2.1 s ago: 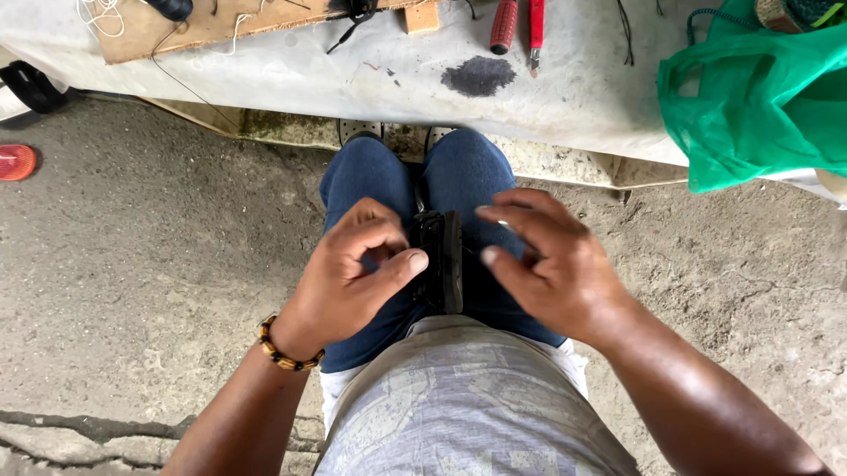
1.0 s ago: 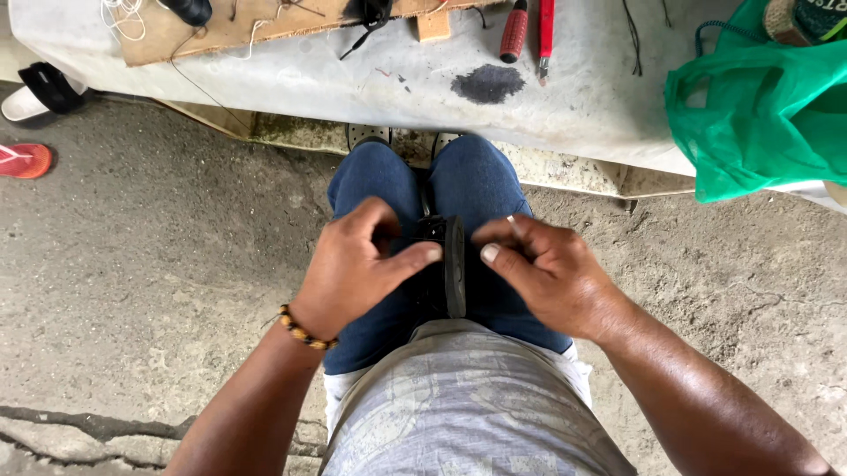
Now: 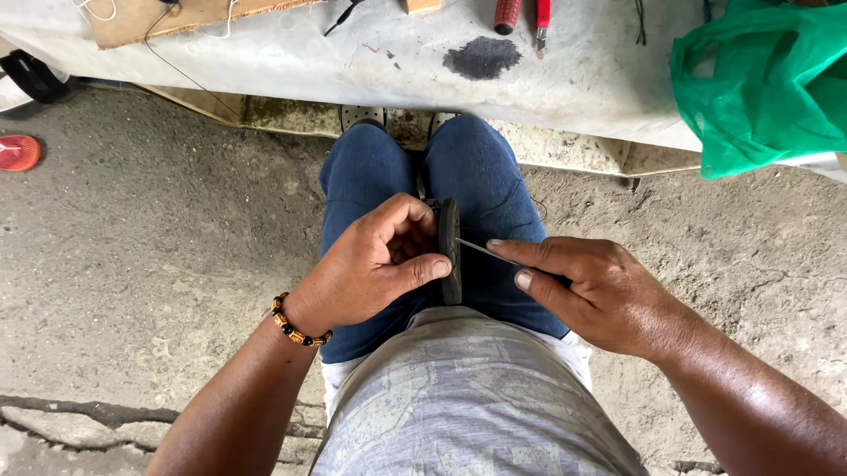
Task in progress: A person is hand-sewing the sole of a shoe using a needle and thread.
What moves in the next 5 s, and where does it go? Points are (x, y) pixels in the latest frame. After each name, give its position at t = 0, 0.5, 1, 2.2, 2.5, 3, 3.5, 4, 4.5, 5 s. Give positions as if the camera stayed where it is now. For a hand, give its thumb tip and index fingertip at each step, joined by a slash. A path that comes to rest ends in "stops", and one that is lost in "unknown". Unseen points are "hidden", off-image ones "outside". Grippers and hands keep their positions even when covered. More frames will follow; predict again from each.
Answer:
black shoe: (447, 251) (467, 256) (474, 256) (465, 252) (460, 250) (463, 252) (458, 251) (441, 248) (441, 243) (444, 251)
sewing awl with wooden handle: (503, 259) (507, 251) (497, 243) (512, 241) (519, 230) (541, 243) (585, 238) (495, 234) (482, 226) (484, 236)
thin black thread: hidden hidden (457, 281) hidden hidden (508, 239) (528, 237) (405, 211) (374, 221) (370, 227)
left hand: (447, 265)/(433, 243) (475, 270)/(442, 244) (459, 264)/(441, 247) (450, 248)/(455, 236) (458, 250)/(450, 217) (470, 256)/(464, 199) (465, 258)/(460, 203) (391, 234)/(389, 201) (314, 216)/(302, 202) (303, 224)/(300, 213)
right hand: (524, 280)/(493, 248) (560, 268)/(504, 245) (533, 263)/(496, 236) (484, 243)/(530, 258) (476, 247)/(526, 247) (544, 249)/(534, 276) (567, 256)/(551, 269) (433, 270)/(474, 256) (436, 257)/(462, 223) (445, 263)/(469, 202)

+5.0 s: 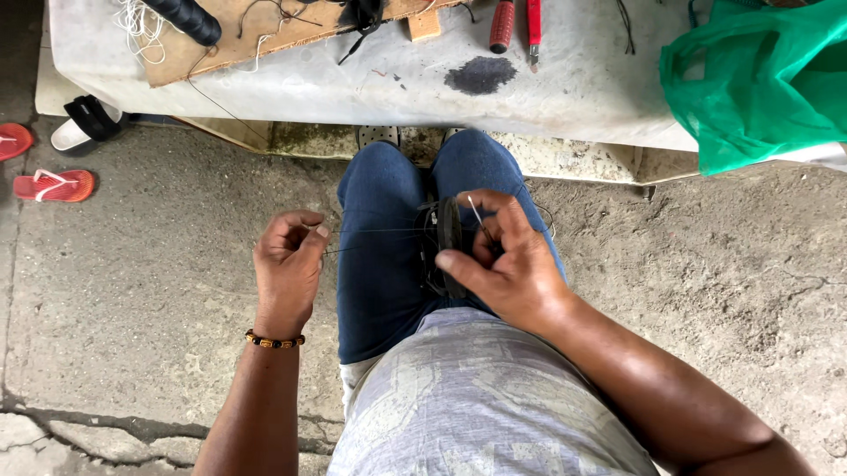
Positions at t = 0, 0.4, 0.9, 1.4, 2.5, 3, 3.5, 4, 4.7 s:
sewing awl with wooden handle: (484, 229) (495, 229) (492, 234) (498, 250) (697, 191) (495, 219) (499, 218) stops
thin black thread: (381, 230) (407, 227) hidden hidden (541, 171) (494, 198) (453, 220) (419, 239) hidden
left hand: (321, 228)/(317, 218) (382, 235)/(381, 207) (427, 234)/(429, 217) (436, 232)/(434, 213) (434, 239)/(409, 230) (434, 235)/(409, 223) (432, 230)/(415, 218) (407, 248)/(395, 260) (426, 239)/(418, 227)
right hand: (449, 256)/(469, 198) (503, 232)/(487, 218) (500, 236)/(484, 227) (510, 252)/(485, 250) (729, 171)/(758, 63) (477, 237)/(472, 216) (480, 234)/(479, 208) (490, 227)/(477, 187) (477, 237)/(469, 233)

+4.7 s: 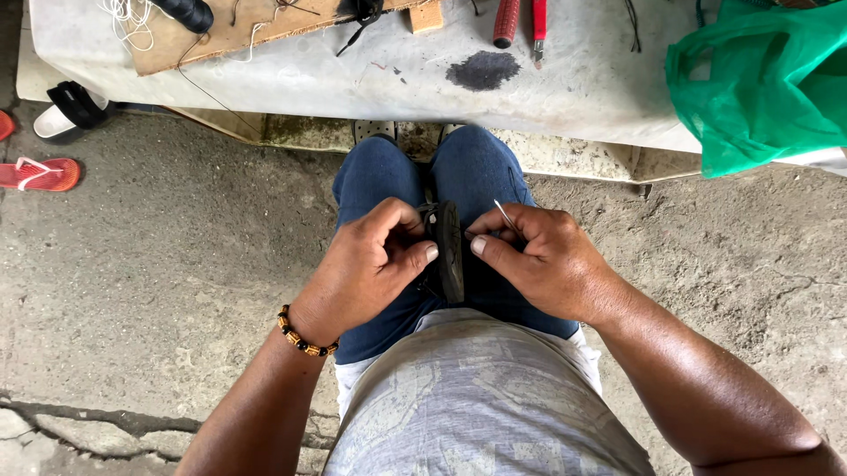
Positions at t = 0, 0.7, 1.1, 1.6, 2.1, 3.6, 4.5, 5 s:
black shoe: (447, 251) (447, 250) (449, 250) (452, 250) (454, 250) (475, 242) (478, 244) (482, 249)
sewing awl with wooden handle: (510, 223) (503, 232) (542, 215) (508, 260) (507, 262) (512, 231) (511, 233) (505, 236)
thin black thread: hidden hidden hidden hidden hidden (468, 252) (471, 263) (494, 251)
left hand: (428, 242)/(421, 229) (431, 234)/(384, 240) (369, 208)/(341, 199) (448, 262)/(435, 234) (453, 263)/(442, 238) (430, 248)/(433, 260) (461, 247)/(458, 229) (491, 256)/(475, 186)
right hand: (481, 240)/(472, 236) (473, 234)/(457, 238) (515, 229)/(501, 205) (525, 274)/(496, 244) (528, 272)/(494, 245) (536, 243)/(504, 226) (495, 234)/(513, 238) (492, 246)/(503, 269)

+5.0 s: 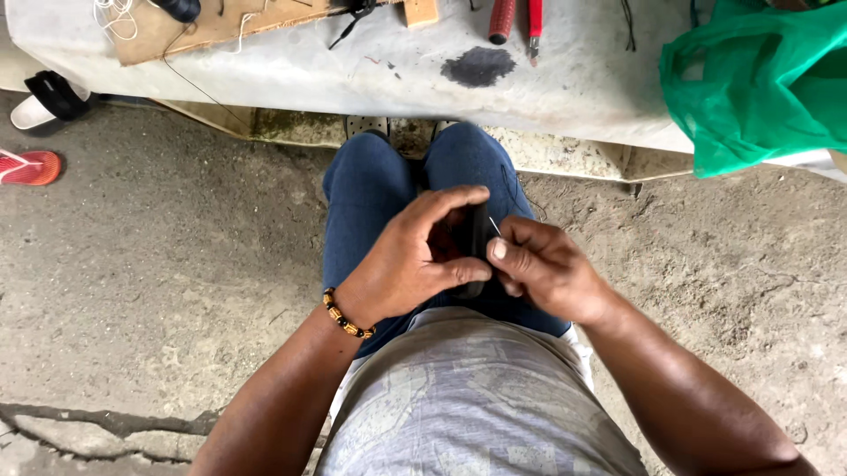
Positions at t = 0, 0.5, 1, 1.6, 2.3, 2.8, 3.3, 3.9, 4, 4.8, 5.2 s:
black shoe: (476, 246) (472, 244) (444, 232) (446, 242) (445, 244) (445, 245) (447, 248) (446, 247) stops
sewing awl with wooden handle: (499, 233) (569, 227) (488, 225) (473, 230) (486, 236) (491, 236) (568, 250) (529, 213) (522, 208) (502, 227) (493, 235)
thin black thread: (487, 248) (512, 235) (442, 232) (384, 230) hidden hidden (516, 242) (592, 203) (620, 209) (485, 232) (455, 237)
left hand: (485, 253)/(469, 181) (486, 263)/(474, 189) (430, 237)/(434, 182) (334, 225)/(326, 200) (402, 242)/(402, 205) (415, 243)/(420, 209) (473, 255)/(469, 220) (563, 207)/(558, 195) (582, 216)/(581, 197) (416, 238)/(423, 239) (411, 225)/(410, 245)
right hand: (486, 243)/(496, 266) (553, 226)/(545, 259) (433, 261)/(477, 244) (443, 253)/(467, 200) (495, 239)/(477, 229) (502, 240)/(488, 231) (570, 267)/(539, 254) (521, 245)/(550, 262) (516, 241)/(539, 260) (481, 238)/(475, 193) (465, 240)/(459, 239)

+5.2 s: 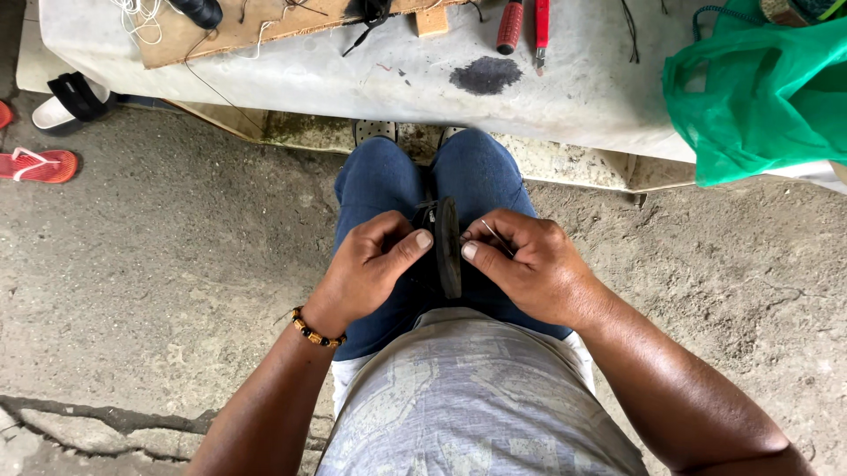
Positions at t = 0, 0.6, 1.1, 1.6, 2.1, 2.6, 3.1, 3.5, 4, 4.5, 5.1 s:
black shoe: (446, 247) (445, 248) (447, 245) (449, 246) (453, 246) (459, 246) (487, 239) (484, 222) (471, 231) (476, 231) (483, 233)
sewing awl with wooden handle: (499, 238) (503, 242) (498, 241) (524, 228) (506, 264) (507, 259) (507, 249) (512, 215) (502, 226) (509, 225) (530, 228)
thin black thread: (462, 238) (424, 254) (449, 246) (469, 239) (478, 236) (478, 236) (474, 241) (470, 245) (467, 250) (468, 249) (479, 241)
left hand: (420, 226)/(418, 246) (363, 259)/(359, 281) (432, 238)/(419, 229) (369, 205)/(346, 184) (448, 261)/(438, 231) (462, 266)/(451, 238) (497, 269)/(471, 235) (452, 232)/(445, 217) (452, 232)/(457, 217) (456, 241)/(459, 214) (474, 235)/(475, 213)
right hand: (472, 242)/(465, 241) (470, 245)/(463, 243) (465, 236)/(453, 237) (514, 238)/(500, 216) (522, 278)/(499, 248) (538, 276)/(502, 246) (550, 258)/(509, 246) (543, 228)/(506, 208) (497, 232)/(499, 225) (493, 228)/(505, 228) (504, 233)/(548, 244)

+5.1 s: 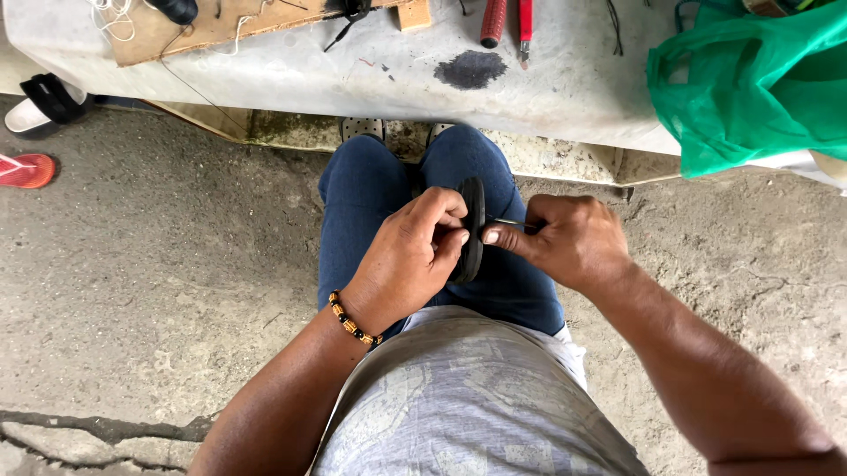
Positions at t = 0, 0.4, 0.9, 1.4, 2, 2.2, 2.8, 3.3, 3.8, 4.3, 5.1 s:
black shoe: (470, 229) (462, 233) (450, 228) (435, 227) (440, 233) stops
sewing awl with wooden handle: (517, 223) (479, 222) (524, 221) (473, 224) (478, 228) (482, 230) (489, 233) (699, 228) (507, 218) (485, 231) (474, 231)
thin black thread: (466, 237) (473, 232) (482, 225) (434, 222) (383, 219) (388, 222) (462, 230) (561, 202) hidden hidden hidden
left hand: (461, 231)/(462, 209) (476, 248)/(469, 175) (465, 247)/(458, 174) (410, 232)/(412, 181) (341, 218)/(332, 187) (349, 221)/(338, 186) (399, 234)/(397, 195) (417, 239)/(423, 202) (412, 248)/(404, 259) (421, 234)/(418, 222) (414, 225)/(373, 232)
right hand: (491, 229)/(536, 239) (479, 229)/(480, 256) (520, 222)/(512, 255) (424, 257)/(464, 245) (488, 227)/(477, 221) (490, 226)/(476, 219) (504, 240)/(483, 234) (703, 252)/(669, 213) (490, 240)/(492, 235) (466, 230)/(456, 224) (455, 230)/(445, 238)

